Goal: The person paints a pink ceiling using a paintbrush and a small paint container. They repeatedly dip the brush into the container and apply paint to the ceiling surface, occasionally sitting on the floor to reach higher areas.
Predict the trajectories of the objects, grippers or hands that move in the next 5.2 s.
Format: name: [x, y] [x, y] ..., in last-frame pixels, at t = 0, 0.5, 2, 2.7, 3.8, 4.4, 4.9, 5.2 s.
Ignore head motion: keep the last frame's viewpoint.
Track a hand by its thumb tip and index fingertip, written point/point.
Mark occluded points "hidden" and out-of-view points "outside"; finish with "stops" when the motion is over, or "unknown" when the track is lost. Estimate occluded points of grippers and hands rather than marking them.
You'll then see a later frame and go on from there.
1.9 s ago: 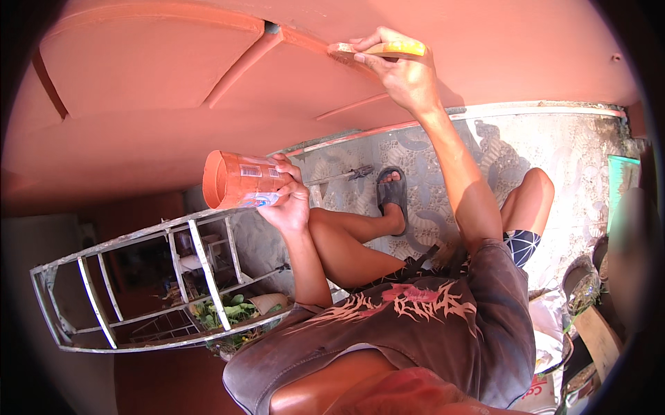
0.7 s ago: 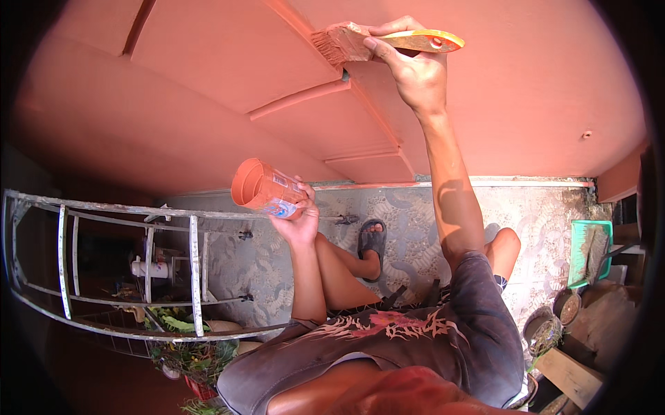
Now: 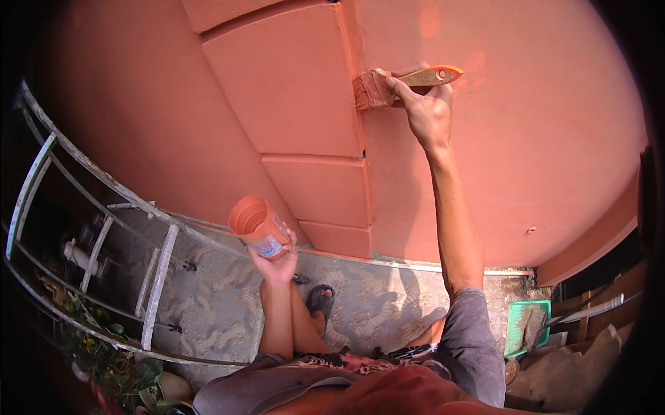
paintbrush with orange-tipped handle: [402, 84] [403, 82] [384, 253] [383, 259] [385, 239] [386, 253] [384, 248] [382, 243]
small plastic paint container: [260, 227] [258, 231] [288, 220] hidden [290, 223] [290, 224] [287, 225] [292, 222]
left hand: [251, 238]/[272, 221] [250, 241]/[269, 220] [293, 223]/[309, 217] unknown
right hand: [391, 79]/[393, 80] [401, 84]/[409, 83] [382, 252]/[385, 252] [381, 258]/[384, 257] [385, 242]/[390, 243] [386, 253]/[390, 253] [381, 245]/[385, 246] [383, 245]/[387, 245]

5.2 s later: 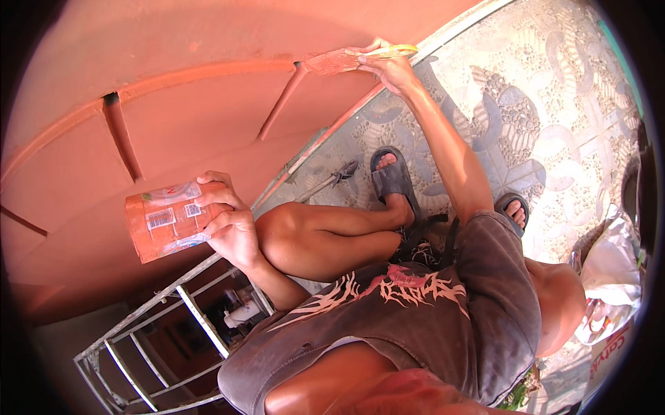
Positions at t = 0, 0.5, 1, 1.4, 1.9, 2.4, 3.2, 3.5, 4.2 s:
paintbrush with orange-tipped handle: [359, 58] [368, 59] [360, 50] [360, 55] [377, 51] [390, 62] [399, 74] [398, 77] [409, 69]
right hand: [361, 59]/[366, 54] [365, 57]/[371, 54] [363, 46]/[364, 42] [360, 47]/[359, 45] [371, 43]/[370, 43] [385, 55]/[385, 55] [394, 68]/[398, 69] [395, 72]/[399, 72] [400, 68]/[402, 68]

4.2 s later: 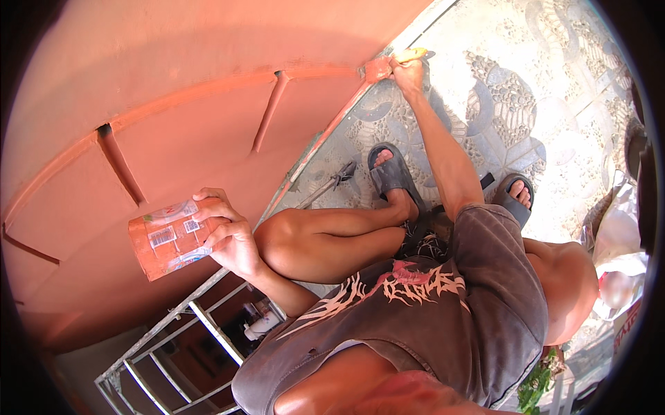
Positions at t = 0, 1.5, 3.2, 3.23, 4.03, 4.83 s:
paintbrush with orange-tipped handle: [392, 63] [384, 67] hidden [26, 120] [125, 202] [98, 218]
small plastic paint container: [175, 239] [188, 238] [213, 131] [212, 130] [218, 140] [216, 121]
left hand: [192, 226]/[192, 203] [194, 232]/[194, 199] [208, 164]/[208, 116] [207, 163]/[208, 114] [207, 173]/[201, 130] [210, 158]/[209, 121]

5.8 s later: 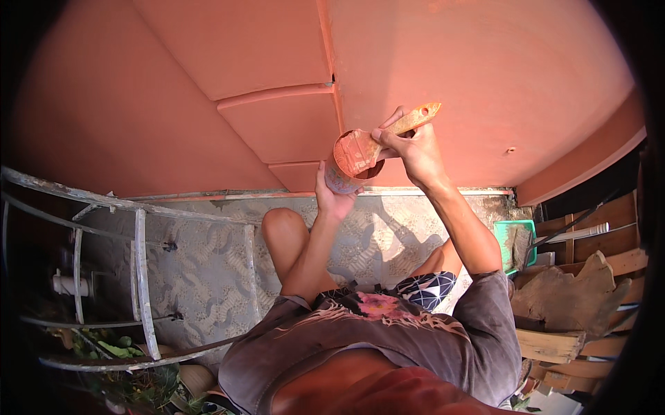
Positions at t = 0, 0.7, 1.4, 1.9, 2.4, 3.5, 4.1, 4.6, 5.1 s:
paintbrush with orange-tipped handle: [387, 136] [369, 154] [403, 72] [399, 30] hidden hidden hidden hidden hidden
small plastic paint container: [353, 162] [350, 159] [338, 128] [326, 115] [296, 118] [287, 130] [300, 130] stops
left hand: [318, 161]/[343, 153] [316, 157]/[344, 149] [308, 132]/[346, 121] [295, 124]/[329, 112] [274, 125]/[307, 110] [267, 134]/[298, 118] [280, 135]/[308, 120] stops
right hand: [376, 131]/[385, 132] [380, 165]/[364, 145] [416, 56]/[421, 55] [428, 23]/[420, 23] unknown

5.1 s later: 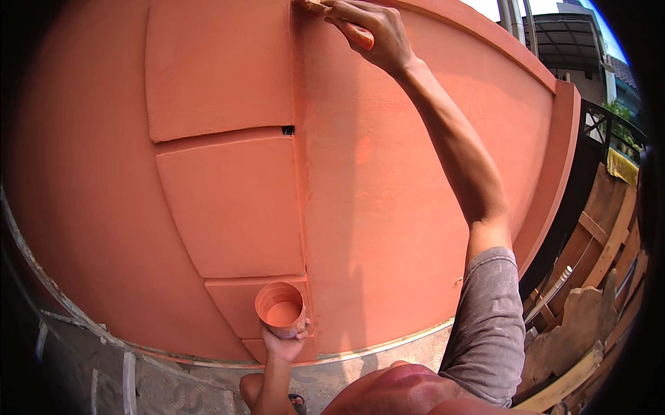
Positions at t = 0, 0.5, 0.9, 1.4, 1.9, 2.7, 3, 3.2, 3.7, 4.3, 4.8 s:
paintbrush with orange-tipped handle: [335, 17] [489, 50] [512, 102] [500, 83] [494, 73] [485, 80] [526, 95] [538, 104] [533, 97] [550, 110] [547, 103]
small plastic paint container: [281, 309] [294, 315] [277, 286] [276, 156] [303, 166] [363, 140] [423, 131] [457, 123] [489, 124] [492, 129] [494, 133]
left hand: [264, 312]/[288, 301] [288, 311]/[314, 303] [283, 278]/[309, 267] [298, 177]/[325, 179] [318, 184]/[336, 189] [367, 162]/[384, 172] [424, 157]/[432, 162] [452, 149]/[457, 154] [478, 146]/[484, 154] unknown
right hand: [351, 18]/[340, 12] [484, 51]/[489, 51] [521, 107]/[521, 114] [504, 84]/[503, 94] [496, 68]/[496, 76] [485, 76]/[486, 84] [530, 97]/[529, 101] [541, 105]/[541, 108] [534, 95]/[532, 101] [554, 110]/[551, 115] [549, 102]/[548, 109]

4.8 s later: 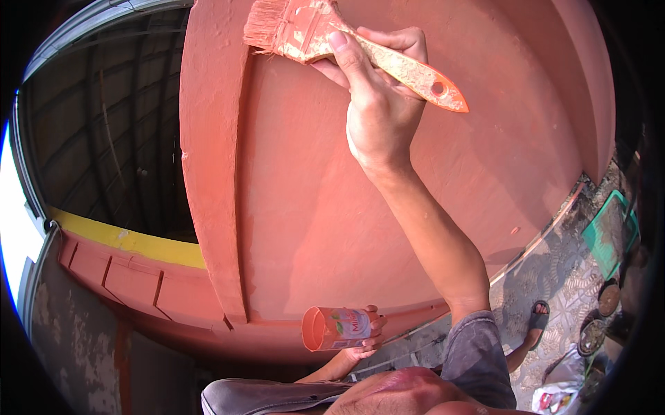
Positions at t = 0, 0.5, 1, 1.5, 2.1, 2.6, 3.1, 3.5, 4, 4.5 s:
paintbrush with orange-tipped handle: [343, 44] outside outside outside outside [329, 58] [306, 83] [347, 74] outside outside
small plastic paint container: [337, 328] [335, 329] [337, 324] [339, 321] [338, 326] [333, 340] [330, 346] [327, 354] [328, 349] [332, 341]
left hand: [343, 311]/[368, 309] [346, 312]/[366, 308] [349, 306]/[372, 302] [350, 302]/[373, 300] [350, 309]/[368, 305] [349, 328]/[359, 321] [345, 333]/[355, 326] [343, 343]/[349, 336] [345, 337]/[351, 329] [350, 330]/[355, 321]
right hand: [340, 34]/[366, 37] outside outside outside outside [316, 50]/[309, 52] [290, 85]/[292, 77] [335, 65]/[330, 64] outside outside

